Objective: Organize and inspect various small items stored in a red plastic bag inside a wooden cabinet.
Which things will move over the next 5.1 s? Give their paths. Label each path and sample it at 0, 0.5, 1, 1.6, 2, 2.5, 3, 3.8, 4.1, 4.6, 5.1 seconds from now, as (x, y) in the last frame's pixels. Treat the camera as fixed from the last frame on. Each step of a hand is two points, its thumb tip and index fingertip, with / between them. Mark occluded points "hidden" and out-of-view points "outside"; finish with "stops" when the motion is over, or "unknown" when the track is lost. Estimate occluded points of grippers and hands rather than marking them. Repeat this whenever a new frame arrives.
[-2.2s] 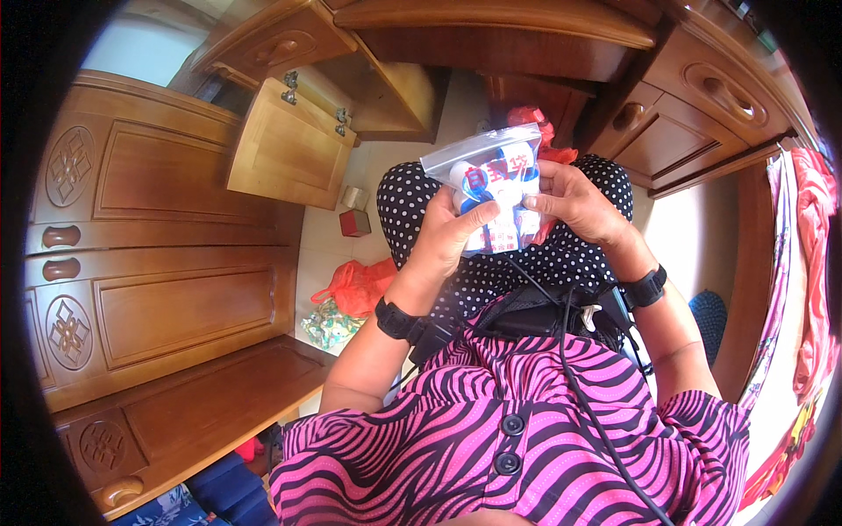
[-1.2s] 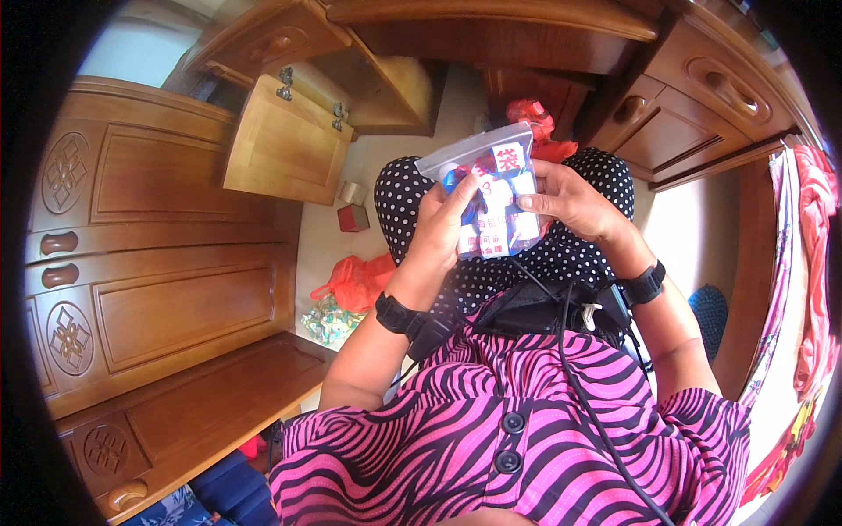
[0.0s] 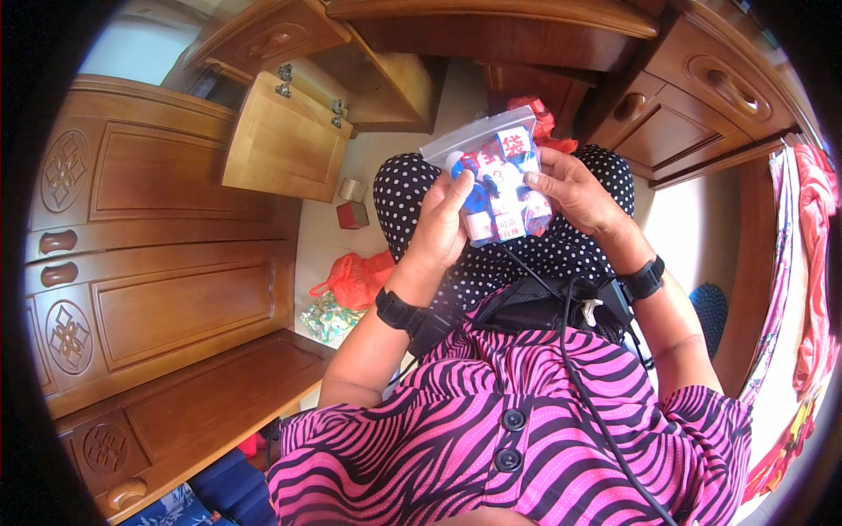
left hand: (467, 170)/(480, 160) (493, 188)/(489, 166) (493, 184)/(498, 170) (487, 177)/(488, 159) (490, 185)/(489, 164) (473, 171)/(483, 163) (485, 183)/(477, 157) (505, 196)/(500, 163) (508, 198)/(499, 162) (504, 200)/(501, 175) (488, 188)/(487, 168)
right hand: (528, 173)/(511, 160) (524, 190)/(520, 131) (523, 180)/(532, 124) (511, 208)/(505, 155) (513, 204)/(506, 156) (517, 204)/(509, 161) (529, 211)/(516, 170) (516, 203)/(508, 165) (514, 203)/(512, 163) (523, 196)/(511, 163) unknown

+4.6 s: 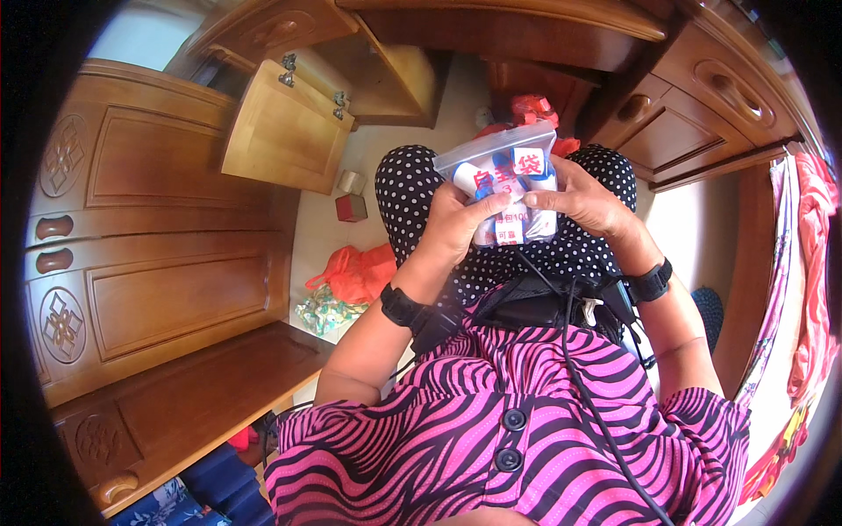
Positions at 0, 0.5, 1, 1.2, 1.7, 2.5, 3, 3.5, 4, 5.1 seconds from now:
zip bag of small blue and white bottles: (505, 184) (506, 182) (511, 181) (509, 177) (503, 171) (488, 161) (494, 159) (504, 152) (501, 139) (515, 131)
left hand: (508, 200)/(504, 174) (491, 187)/(490, 167) (501, 197)/(494, 167) (505, 198)/(497, 165) (506, 190)/(494, 156) (468, 162)/(472, 144) (471, 159)/(476, 143) (482, 152)/(486, 135) (478, 131)/(486, 119) (501, 153)/(491, 122)

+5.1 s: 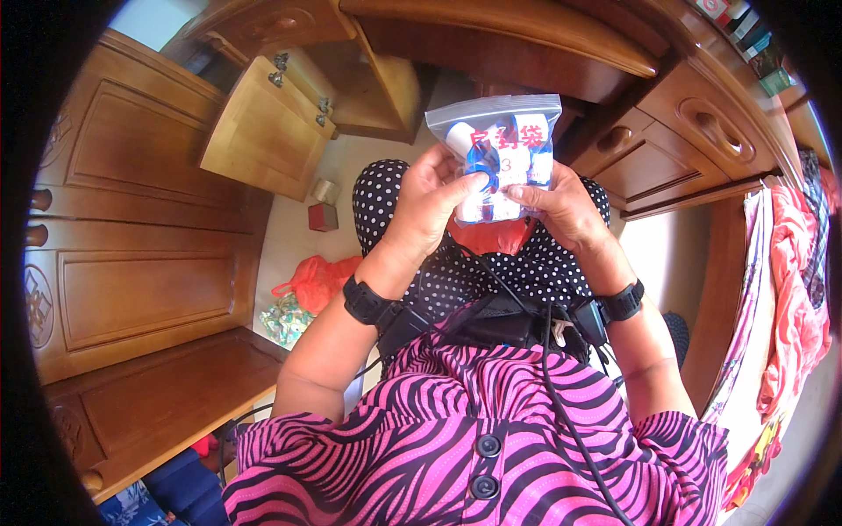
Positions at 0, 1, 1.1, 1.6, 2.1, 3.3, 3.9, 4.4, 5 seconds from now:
zip bag of small blue and white bottles: (500, 156) (553, 137) (579, 141) (556, 173) (516, 174) (537, 159) (552, 158) (550, 160) (495, 241)
red plastic bag: (491, 234) (491, 234) (491, 234) (491, 234) (491, 234) (472, 200) (477, 195) (480, 176) (498, 168)
left hand: (484, 178)/(477, 145) (439, 130)/(425, 128) (458, 147)/(441, 145) (508, 208)/(503, 208) (525, 243)/(518, 233) (538, 265)/(541, 242) (529, 258)/(522, 253) (419, 128)/(409, 123) (427, 230)/(404, 241)
right hand: (513, 190)/(504, 165) (561, 161)/(566, 142) (584, 164)/(588, 149) (555, 188)/(557, 181) (513, 192)/(518, 174) (548, 169)/(558, 158) (566, 169)/(570, 159) (555, 168)/(555, 163) (494, 250)/(478, 240)

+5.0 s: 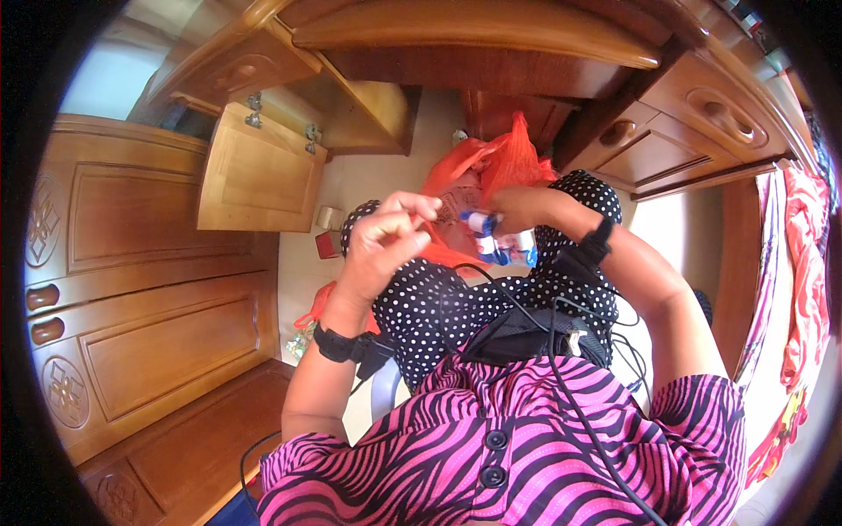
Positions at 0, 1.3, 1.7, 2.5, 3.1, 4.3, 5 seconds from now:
zip bag of small blue and white bottles: (497, 237) hidden (498, 139) stops
red plastic bag: (484, 184) (478, 194) (478, 189) (507, 189) (549, 281) (586, 306) (595, 261)
left hand: (427, 237)/(406, 251) (412, 218)/(395, 237) (404, 183)/(399, 201) unknown
right hand: (500, 237)/(483, 229) (541, 163)/(539, 157) (534, 160)/(537, 159) (671, 88)/(649, 93) (631, 217)/(636, 220) (725, 419)/(720, 383) (714, 299)/(715, 286)

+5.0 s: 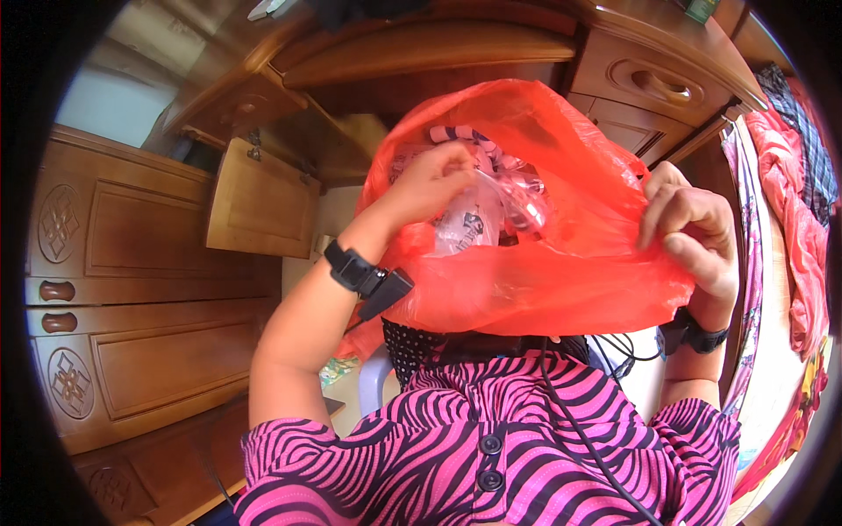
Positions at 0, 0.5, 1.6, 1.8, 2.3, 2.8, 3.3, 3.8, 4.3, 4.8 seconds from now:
red plastic bag: (526, 224) (478, 245) (484, 234) (479, 234) (486, 238) (491, 246) stops
clear pouch with long chrome tube: (513, 197) (472, 195) (511, 203) (510, 205) (512, 209) (514, 212) (510, 233) stops
clear pouch with short chrome valve: hidden hidden hidden hidden hidden (551, 160) (488, 179) (488, 190) (483, 191) (485, 199)
left hand: (473, 178)/(469, 178) (447, 164)/(452, 174) (457, 192)/(458, 191) (459, 191)/(460, 191) (461, 195)/(461, 195) (470, 196)/(479, 187) (470, 192)/(480, 193) (470, 194)/(476, 204) (465, 208)/(470, 195) (459, 191)/(467, 186)
right hand: (673, 252)/(678, 245) (499, 234)/(473, 170) (515, 170)/(509, 160) (521, 173)/(514, 163) (548, 173)/(542, 163) (558, 158)/(546, 148) (518, 175)/(498, 158) (525, 184)/(503, 179) (520, 197)/(506, 176) (519, 198)/(516, 191)

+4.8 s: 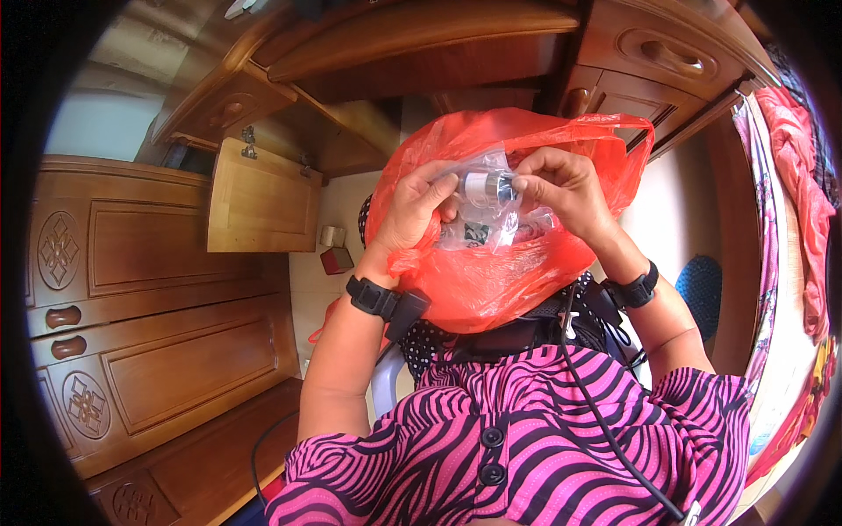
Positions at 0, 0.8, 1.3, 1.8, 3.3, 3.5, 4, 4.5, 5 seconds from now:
clear pouch with short chrome valve: (484, 185) (480, 180) (480, 182) (485, 183) (484, 181) (482, 185) (471, 164) (465, 180) (466, 169)
left hand: (457, 178)/(466, 171) (463, 196)/(463, 167) (460, 197)/(464, 172) (460, 194)/(460, 178) (457, 191)/(463, 191) (457, 186)/(461, 171) (465, 190)/(464, 165) (472, 197)/(476, 184) (462, 191)/(459, 176)
right hand: (520, 182)/(517, 175) (517, 204)/(525, 188) (517, 207)/(517, 182) (511, 215)/(503, 171) (514, 204)/(503, 184) (516, 203)/(504, 185) (502, 187)/(495, 164) (495, 204)/(489, 167) (500, 191)/(492, 160)

